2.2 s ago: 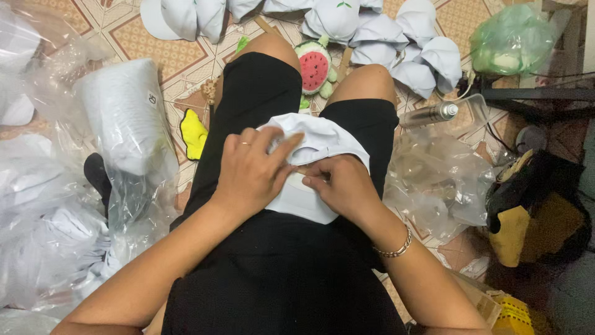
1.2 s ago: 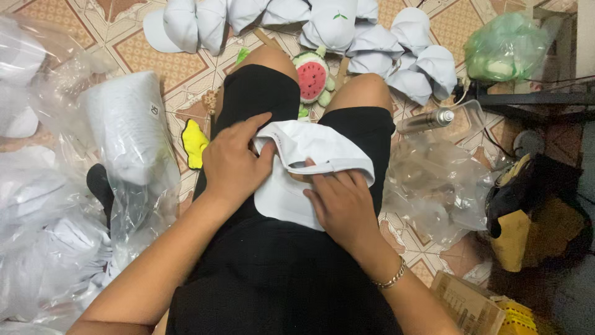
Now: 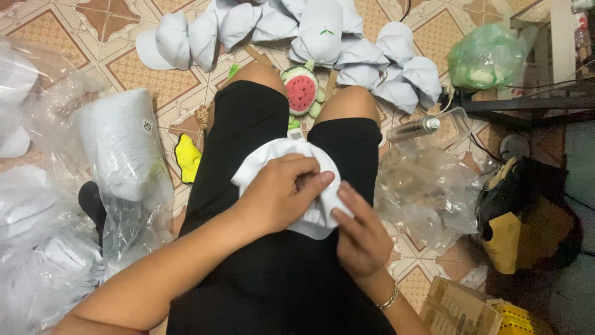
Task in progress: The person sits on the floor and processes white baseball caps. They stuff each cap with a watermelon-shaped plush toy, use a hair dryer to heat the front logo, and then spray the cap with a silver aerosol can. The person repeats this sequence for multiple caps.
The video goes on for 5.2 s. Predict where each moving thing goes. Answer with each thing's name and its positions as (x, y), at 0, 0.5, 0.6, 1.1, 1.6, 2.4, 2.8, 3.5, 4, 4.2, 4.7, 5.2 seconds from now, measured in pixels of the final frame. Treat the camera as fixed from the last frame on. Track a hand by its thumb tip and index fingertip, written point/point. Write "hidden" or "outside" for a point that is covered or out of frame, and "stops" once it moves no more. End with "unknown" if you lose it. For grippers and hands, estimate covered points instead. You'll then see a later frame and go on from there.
white baseball cap with sprout logo: (288, 181) (266, 204) (263, 211) (285, 204) (299, 213) (318, 217) (307, 216) (309, 229) (308, 168) (294, 151) (309, 116) (377, 39)
left hand: (328, 182)/(315, 184) (229, 185)/(264, 186) (217, 178)/(254, 189) (197, 142)/(269, 150) (237, 156)/(297, 168) (280, 191)/(309, 194) (261, 196)/(297, 182) (254, 175)/(308, 190) (251, 199)/(290, 169) (246, 173)/(273, 152) (265, 67)/(278, 83) (280, 48)/(285, 51)
right hand: (338, 214)/(334, 207) (382, 183)/(386, 149) (357, 170)/(346, 122) (337, 188)/(317, 168) (378, 168)/(335, 168) (411, 232)/(360, 179) (383, 203)/(333, 182) (381, 202)/(328, 183) (376, 165)/(334, 143) (373, 159)/(339, 138) (362, 125)/(343, 113) (401, 51)/(392, 43)

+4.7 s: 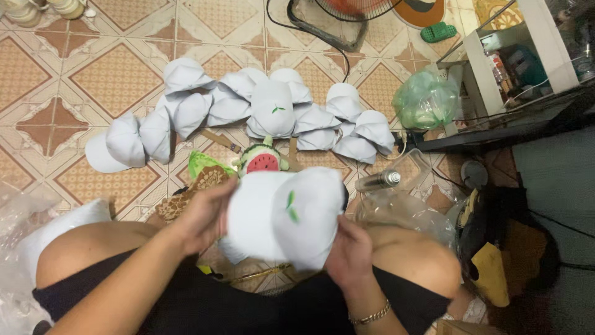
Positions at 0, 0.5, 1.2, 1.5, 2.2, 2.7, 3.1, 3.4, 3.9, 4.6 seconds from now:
white baseball cap with sprout logo: (286, 219) (335, 113) (322, 94) stops
white baseball cap with sprout logo: hidden (246, 234) (246, 234) (246, 234) (261, 224) (251, 215) (284, 188) (275, 192) (273, 161) (223, 92)
left hand: (231, 184)/(248, 188) (243, 154)/(248, 151) (204, 151)/(202, 147) (233, 155)/(230, 149) (250, 235)/(264, 234) (241, 218)/(239, 217) (260, 209)/(234, 209) (229, 201)/(230, 193) (238, 157)/(241, 155) (220, 130)/(219, 130)
right hand: (341, 216)/(319, 205) (357, 118)/(348, 111) (336, 150)/(331, 148) (370, 169)/(371, 164) (361, 201)/(362, 199) (349, 191)/(352, 191) (320, 200)/(324, 179) (312, 201)/(312, 174) (311, 175)/(323, 151) (246, 139)/(256, 123)

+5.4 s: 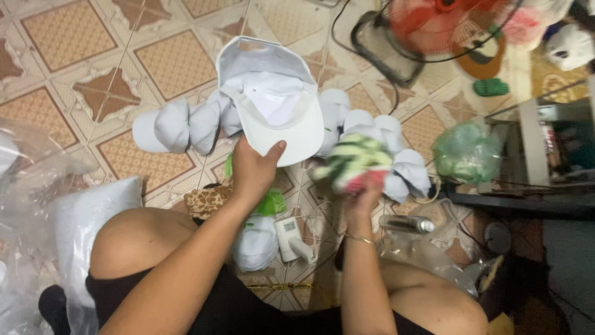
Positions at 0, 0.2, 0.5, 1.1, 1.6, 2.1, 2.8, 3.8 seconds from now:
white baseball cap with sprout logo: (271, 100) (307, 128) outside outside outside outside (154, 168) (265, 279)
watermelon plush toy: (356, 165) (449, 183) outside outside outside (315, 314) (132, 148) (271, 222)
green and brown patterned cloth bundle: (223, 194) (223, 194) (223, 194) (223, 194) (223, 194) (223, 194) (231, 192) (435, 326)
left hand: (282, 144)/(271, 131) (300, 166)/(291, 149) outside/(324, 323) outside outside outside (162, 168)/(155, 155) (249, 255)/(246, 232)
right hand: (360, 167)/(361, 166) (472, 214)/(454, 178) outside/(526, 317) outside/(384, 325) outside/(337, 334) (314, 334)/(336, 303) (257, 204)/(250, 192) (464, 264)/(470, 234)

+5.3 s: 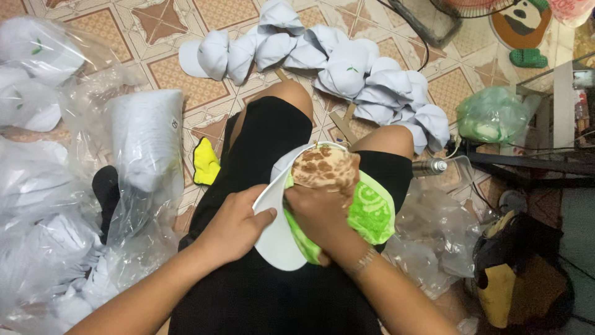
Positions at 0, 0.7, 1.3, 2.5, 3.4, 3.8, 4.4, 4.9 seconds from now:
white baseball cap with sprout logo: (290, 209) (285, 204) (290, 210) (306, 211) (307, 192) (335, 201) (328, 204) (303, 187)
watermelon plush toy: (327, 163) (333, 187) (331, 173) (344, 186) (310, 202) (351, 224) hidden hidden
green and brown patterned cloth bundle: (339, 191) (329, 189) (337, 200) (335, 203) (355, 242) (374, 249) hidden hidden
left hand: (274, 211)/(278, 202) (267, 209)/(277, 167) (275, 205)/(281, 167) (291, 249)/(291, 248) (338, 237)/(328, 235) (371, 264)/(351, 243) (326, 271)/(294, 247) (288, 242)/(276, 249)
right hand: (288, 201)/(289, 198) (285, 204)/(288, 206) (292, 202)/(294, 179) (307, 230)/(300, 217) (302, 250)/(293, 235) (302, 212)/(301, 192) (331, 221)/(336, 209) (282, 197)/(285, 188)

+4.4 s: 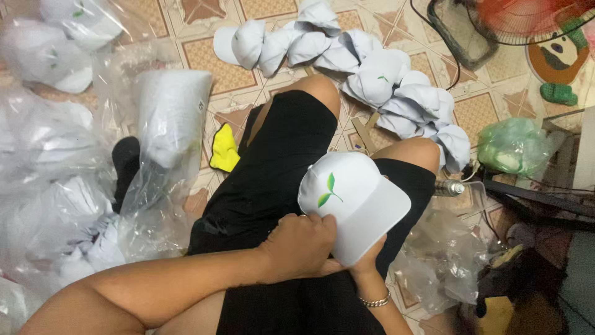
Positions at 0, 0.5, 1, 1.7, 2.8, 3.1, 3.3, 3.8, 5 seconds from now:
white baseball cap with sprout logo: (351, 203) (331, 182) (305, 165) (303, 170) (304, 167) (310, 175) (313, 180) (353, 212) (365, 190)
watermelon plush toy: hidden hidden (339, 189) (341, 198) (337, 197) (338, 206) (341, 206) hidden (349, 223)
green and brown patterned cloth bundle: hidden hidden (320, 182) (322, 172) (321, 175) (325, 178) (327, 182) hidden (367, 196)
left hand: (344, 269)/(314, 240) (311, 233)/(298, 239) (292, 201)/(287, 224) (286, 203)/(285, 210) (284, 197)/(277, 216) (296, 217)/(277, 233) (293, 221)/(274, 238) (322, 251)/(304, 250) (379, 187)/(400, 153)
right hand: (348, 220)/(355, 209) (307, 188)/(312, 180) (325, 228)/(333, 211) (288, 196)/(290, 186) (297, 220)/(300, 204) (314, 238)/(306, 226) (293, 215)/(301, 209) (344, 229)/(374, 214) (370, 211)/(402, 199)

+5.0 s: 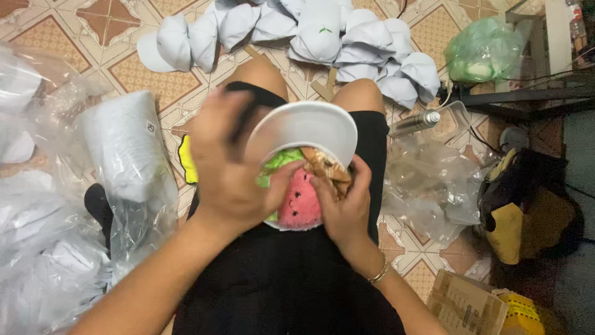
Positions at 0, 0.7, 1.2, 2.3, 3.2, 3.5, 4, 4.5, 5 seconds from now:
white baseball cap with sprout logo: (305, 158) (276, 153) (281, 200) (235, 66) outside outside outside outside outside
white handheld hair dryer: hidden hidden (288, 147) (288, 147) (288, 147) (279, 136) (271, 133) outside outside
left hand: (292, 157)/(284, 116) (346, 170)/(341, 169) (292, 254)/(294, 244) (230, 114)/(233, 77) outside outside outside outside outside
right hand: (315, 178)/(346, 153) (300, 192)/(303, 176) (312, 213)/(333, 162) (308, 129)/(334, 71) (310, 59)/(322, 40) (275, 143)/(281, 143) (280, 147)/(284, 139) (362, 22)/(364, 4) outside

